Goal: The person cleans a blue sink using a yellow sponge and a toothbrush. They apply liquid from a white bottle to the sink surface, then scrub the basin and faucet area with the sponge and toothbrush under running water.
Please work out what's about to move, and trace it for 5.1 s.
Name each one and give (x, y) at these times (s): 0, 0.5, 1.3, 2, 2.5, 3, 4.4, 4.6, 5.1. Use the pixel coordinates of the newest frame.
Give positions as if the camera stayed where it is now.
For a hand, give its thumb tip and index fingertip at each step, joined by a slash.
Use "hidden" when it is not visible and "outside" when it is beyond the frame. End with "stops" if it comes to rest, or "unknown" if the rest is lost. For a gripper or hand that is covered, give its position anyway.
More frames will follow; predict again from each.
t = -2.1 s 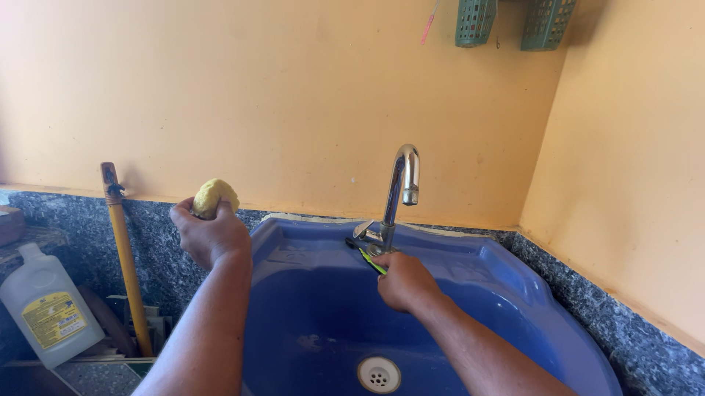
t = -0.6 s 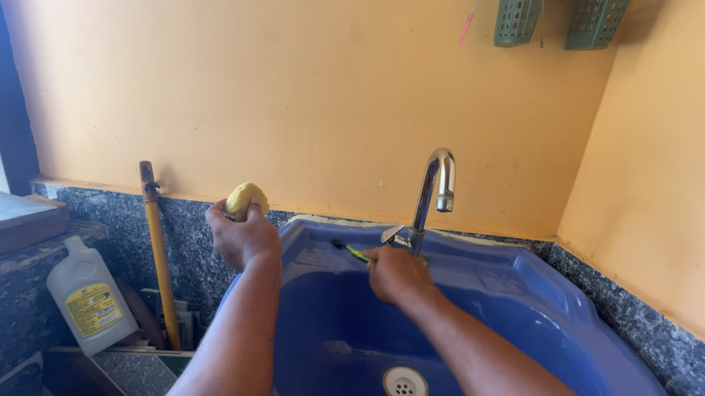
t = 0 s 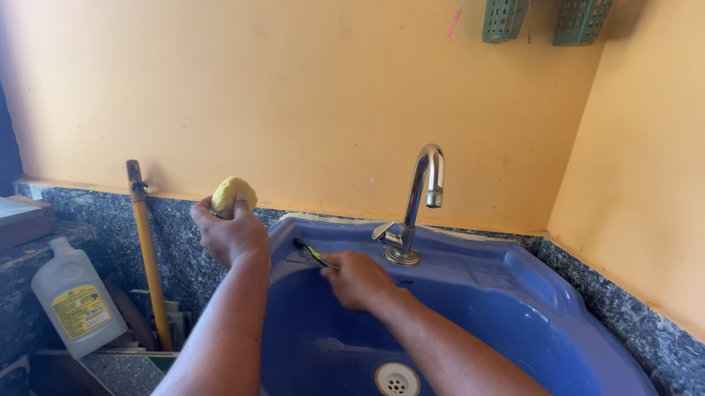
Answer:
yellow sponge: (233, 196) (230, 197) (243, 196) (247, 197) (251, 197) (256, 197) (262, 194) stops
green and black toothbrush: (317, 256) (316, 262) (350, 269) (338, 269) (347, 271) (328, 257) (371, 274) (364, 275) (376, 280)
left hand: (239, 196)/(214, 202) (236, 197)/(211, 204) (249, 198)/(224, 201) (252, 200)/(228, 201) (256, 201)/(230, 201) (265, 199)/(237, 197) (270, 196)/(243, 196) stops
right hand: (323, 270)/(321, 257) (327, 278)/(320, 261) (377, 284)/(360, 268) (365, 285)/(339, 268) (373, 286)/(347, 268) (352, 279)/(335, 260) (400, 291)/(386, 288) (384, 298)/(388, 314) (391, 298)/(395, 310)

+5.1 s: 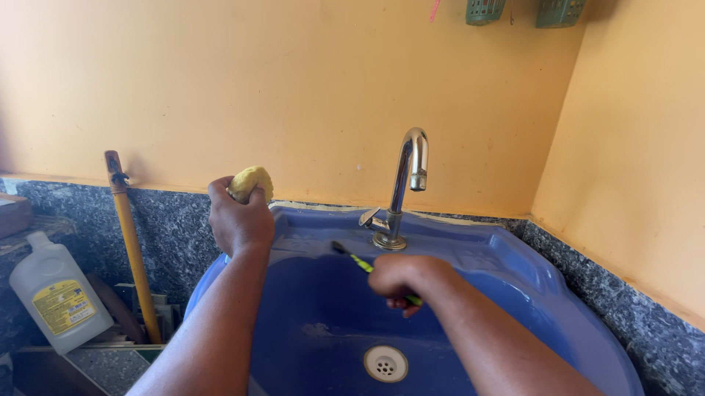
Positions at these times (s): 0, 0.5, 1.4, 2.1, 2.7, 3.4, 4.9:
yellow sponge: (251, 185) (253, 185) (223, 186) (220, 187) (216, 185) (243, 181) (310, 201)
green and black toothbrush: (366, 266) (390, 249) (330, 256) (314, 258) (297, 267) (319, 270) (383, 266)
left hand: (259, 187)/(232, 185) (259, 187)/(233, 185) (225, 188)/(204, 196) (224, 190)/(201, 193) (221, 188)/(198, 192) (248, 184)/(224, 181) (320, 210)/(300, 196)
right hand: (381, 283)/(385, 295) (407, 264)/(408, 278) (351, 274)/(351, 275) (325, 278)/(319, 259) (316, 290)/(296, 260) (349, 286)/(323, 272) (402, 279)/(381, 258)

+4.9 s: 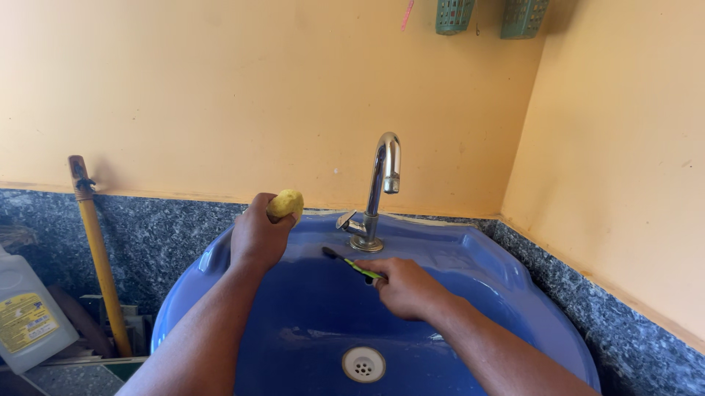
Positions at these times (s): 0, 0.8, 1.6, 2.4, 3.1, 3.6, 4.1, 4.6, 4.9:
yellow sponge: (285, 206) (292, 213) (295, 215) (297, 218) stops
green and black toothbrush: (359, 268) (416, 284) (397, 285) (427, 291) (420, 291) (435, 266) (410, 253) (432, 248) (411, 247)
left hand: (295, 215)/(275, 202) (302, 222)/(282, 206) (303, 225)/(285, 207) (305, 226)/(288, 210) (304, 229)/(285, 210) (306, 229)/(286, 211) (308, 229)/(290, 211) stops
right hand: (378, 281)/(357, 261) (423, 305)/(426, 316) (406, 308)/(417, 315) (426, 297)/(426, 307) (425, 279)/(410, 290) (438, 278)/(456, 272) (433, 266)/(423, 262) (454, 253)/(442, 247) (435, 251)/(428, 246)

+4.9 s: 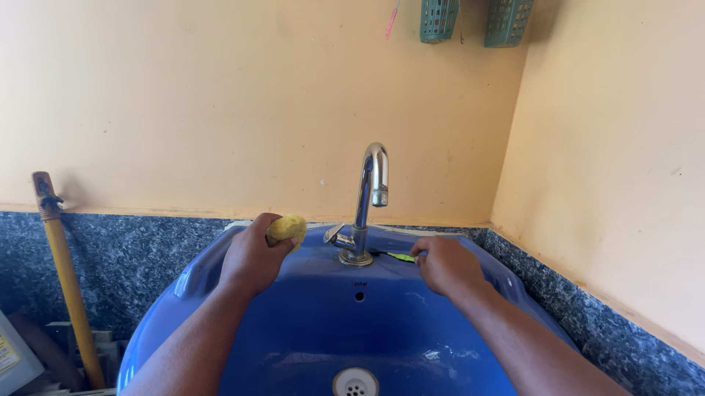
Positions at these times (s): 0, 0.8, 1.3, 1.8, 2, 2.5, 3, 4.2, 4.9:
green and black toothbrush: (402, 257) (480, 257) (463, 266) (470, 273) (480, 283) (475, 289) (471, 283) (427, 310) (454, 283)
right hand: (426, 261)/(419, 256) (503, 258)/(492, 258) (495, 275)/(477, 266) (494, 289)/(486, 283) (508, 297)/(490, 289) (491, 309)/(486, 296) (484, 300)/(475, 289) (457, 323)/(427, 308) (472, 318)/(456, 286)

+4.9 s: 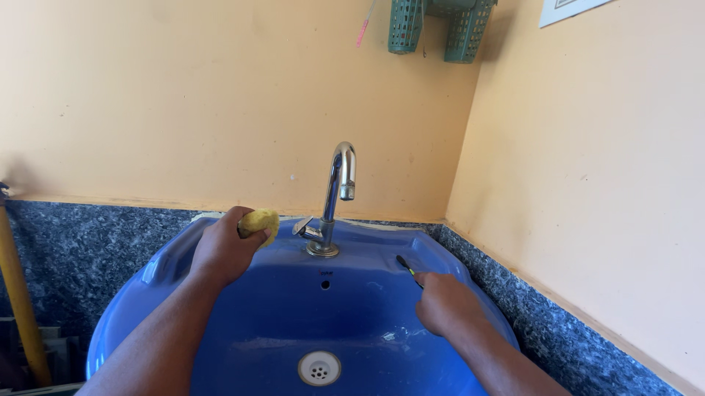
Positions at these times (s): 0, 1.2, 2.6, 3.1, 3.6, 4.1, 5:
yellow sponge: (260, 224) (257, 225) (256, 228) (250, 241) (240, 241) (229, 241) (229, 241)
green and black toothbrush: (412, 272) (371, 239) (373, 249) (367, 258) (366, 260) (369, 261) (381, 242)
left hand: (268, 231)/(250, 217) (262, 233)/(247, 215) (263, 235)/(249, 213) (244, 244)/(256, 217) (283, 254)/(277, 215) (306, 217)/(297, 224) (306, 234)/(296, 210)
right hand: (426, 301)/(414, 275) (386, 252)/(375, 238) (386, 263)/(375, 253) (382, 267)/(370, 256) (383, 270)/(370, 257) (386, 267)/(382, 261) (395, 253)/(393, 247)

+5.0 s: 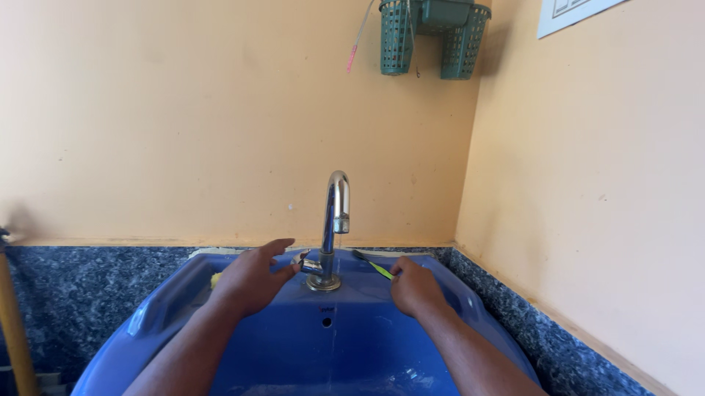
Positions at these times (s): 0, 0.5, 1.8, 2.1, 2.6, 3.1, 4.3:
yellow sponge: (216, 279) (245, 279) (256, 248) stops
green and black toothbrush: (381, 270) (392, 277) (387, 269) (403, 270) (398, 270) (350, 267) (368, 283)
left hand: (298, 268)/(288, 242) (260, 303)/(246, 269) (249, 240)/(245, 227) (252, 238)/(258, 226) (264, 254)/(254, 226) stops
right hand: (396, 281)/(395, 274) (409, 285)/(414, 271) (407, 282)/(401, 276) (414, 281)/(405, 268) (412, 285)/(401, 271) (367, 289)/(357, 264) (390, 292)/(368, 278)

